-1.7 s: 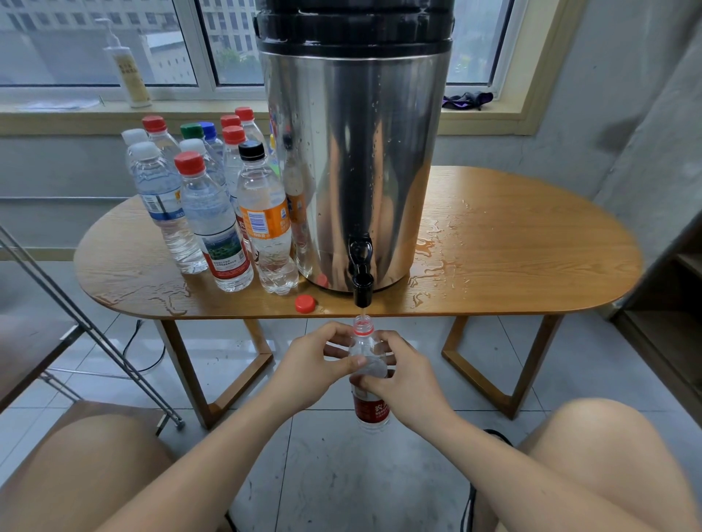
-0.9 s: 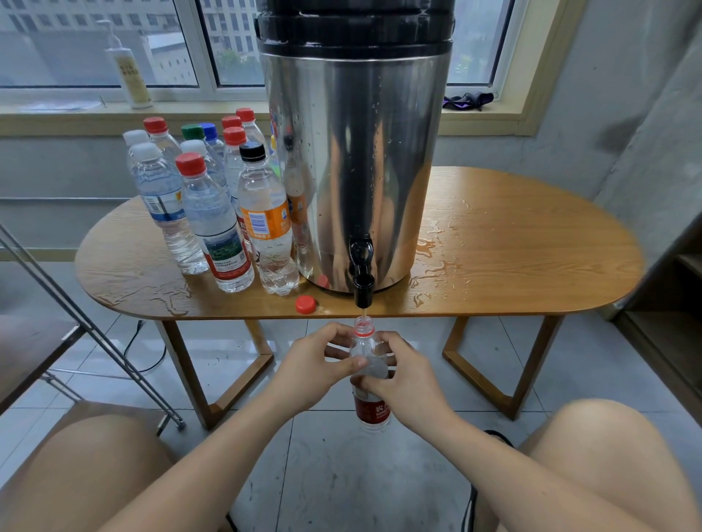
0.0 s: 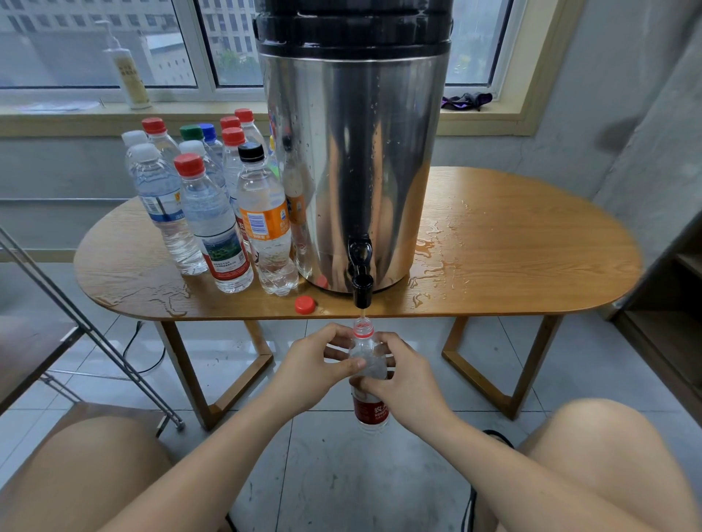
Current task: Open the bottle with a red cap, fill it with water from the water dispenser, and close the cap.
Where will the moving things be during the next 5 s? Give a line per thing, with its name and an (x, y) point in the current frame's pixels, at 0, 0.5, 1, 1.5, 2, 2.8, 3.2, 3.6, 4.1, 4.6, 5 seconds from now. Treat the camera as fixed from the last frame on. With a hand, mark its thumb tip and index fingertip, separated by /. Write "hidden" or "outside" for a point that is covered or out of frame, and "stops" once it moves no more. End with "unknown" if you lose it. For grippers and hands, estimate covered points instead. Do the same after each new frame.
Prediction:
left hand: (364, 359)/(358, 337) (364, 358)/(358, 336) (364, 358)/(358, 337) (364, 358)/(358, 336) (364, 358)/(358, 336) (363, 359)/(359, 336) (365, 359)/(360, 336) (365, 359)/(360, 337) (362, 357)/(358, 335) (339, 306)/(334, 286) (347, 267)/(343, 251)

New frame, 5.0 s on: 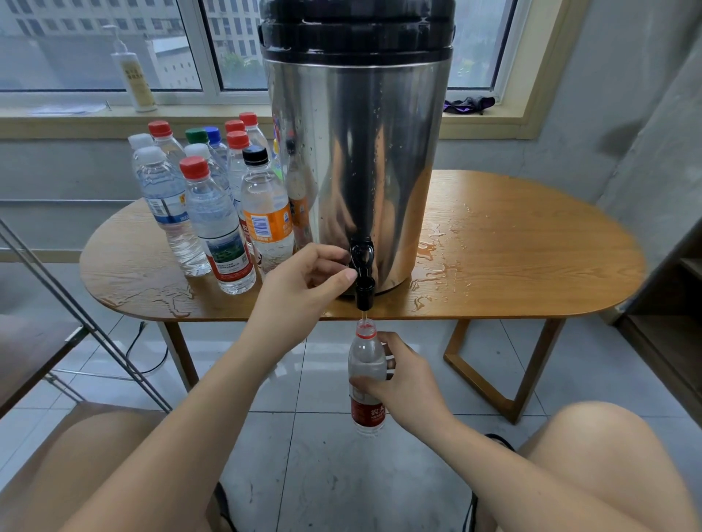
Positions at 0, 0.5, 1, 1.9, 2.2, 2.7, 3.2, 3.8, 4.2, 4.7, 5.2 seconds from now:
clear bottle with red and white label: (367, 382) (366, 382) (367, 380) (364, 382) (361, 385) (357, 399) (356, 400) (357, 399) (357, 400) (343, 378) (241, 329)
red bottle cap: (307, 306) (307, 306) (307, 306) (307, 306) (310, 308) (348, 339) (348, 343) (349, 347) (347, 347) (345, 321) (238, 261)
left hand: (349, 269)/(345, 253) (356, 253)/(350, 249) (359, 255)/(352, 243) (311, 306)/(307, 286) (315, 315)/(316, 303) (358, 348)/(351, 335) (358, 354)/(356, 328) (349, 351)/(362, 329) (353, 353)/(357, 340) (314, 312)/(310, 289) (222, 243)/(186, 223)
right hand: (350, 376)/(367, 336) (351, 374)/(368, 336) (352, 370)/(370, 333) (350, 377)/(363, 339) (345, 381)/(360, 341) (340, 394)/(352, 354) (340, 395)/(350, 354) (341, 396)/(352, 356) (340, 397)/(349, 356) (332, 373)/(342, 332) (235, 331)/(247, 272)

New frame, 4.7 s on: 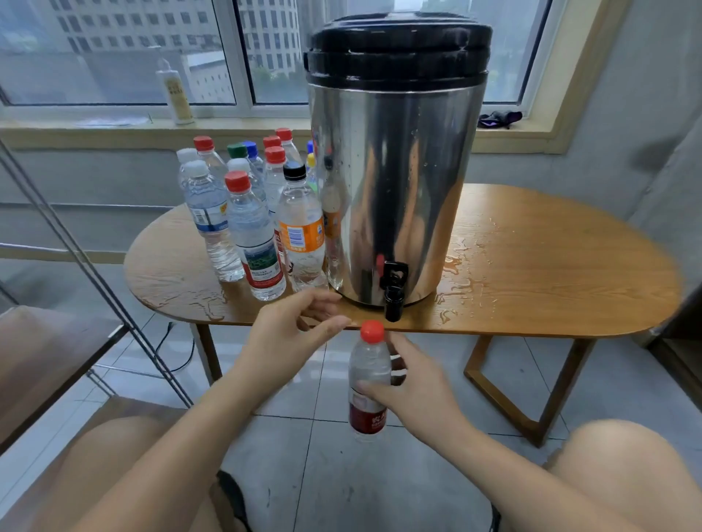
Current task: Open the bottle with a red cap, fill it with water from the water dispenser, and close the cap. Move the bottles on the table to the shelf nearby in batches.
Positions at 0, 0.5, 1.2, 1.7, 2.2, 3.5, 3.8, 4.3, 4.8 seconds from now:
clear bottle with red and white label: (370, 387) (282, 335) (201, 287) (68, 287) (17, 306) outside stops
red bottle cap: (373, 331) (283, 271) (190, 216) (41, 223) outside outside outside outside outside
red-capped bottle with green landscape label: (256, 241) (256, 241) (194, 249) (13, 302) outside outside stops
left hand: (343, 321)/(339, 298) (258, 251)/(226, 232) (213, 266)/(184, 252) (33, 314)/outside outside outside outside outside (157, 254)/(134, 241)
right hand: (358, 381)/(369, 341) (270, 336)/(283, 281) (189, 284)/(197, 229) (46, 286)/(52, 238) outside outside outside outside/(4, 259) (151, 243)/(166, 230)

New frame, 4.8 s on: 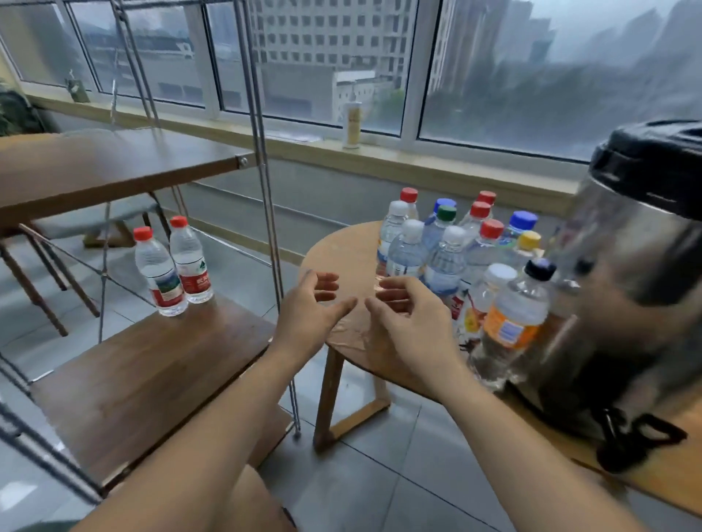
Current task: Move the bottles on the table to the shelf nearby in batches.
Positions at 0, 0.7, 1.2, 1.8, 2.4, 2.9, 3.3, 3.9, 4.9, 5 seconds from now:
white-capped bottle with blue label: (405, 260) (407, 276) (399, 296) (260, 299) (166, 290) (135, 284) (128, 281) (132, 287) stops
black-capped bottle with orange label: (511, 325) (517, 327) (489, 326) (304, 290) (225, 277) (207, 263) stops
left hand: (357, 299)/(336, 278) (421, 298)/(391, 272) (409, 319)/(387, 294) (279, 315)/(251, 293) (185, 297)/(154, 292) (156, 293)/(122, 289) (149, 289)/(112, 284) (230, 281)/(205, 269) (448, 316)/(422, 287) (450, 316)/(426, 288)
right hand: (369, 297)/(380, 285) (496, 367)/(532, 352) (464, 350)/(493, 339) (292, 321)/(308, 305) (220, 299)/(230, 287) (203, 287)/(213, 271) (205, 289)/(219, 272) (262, 291)/(280, 273) (474, 332)/(497, 334) (481, 334)/(507, 333)

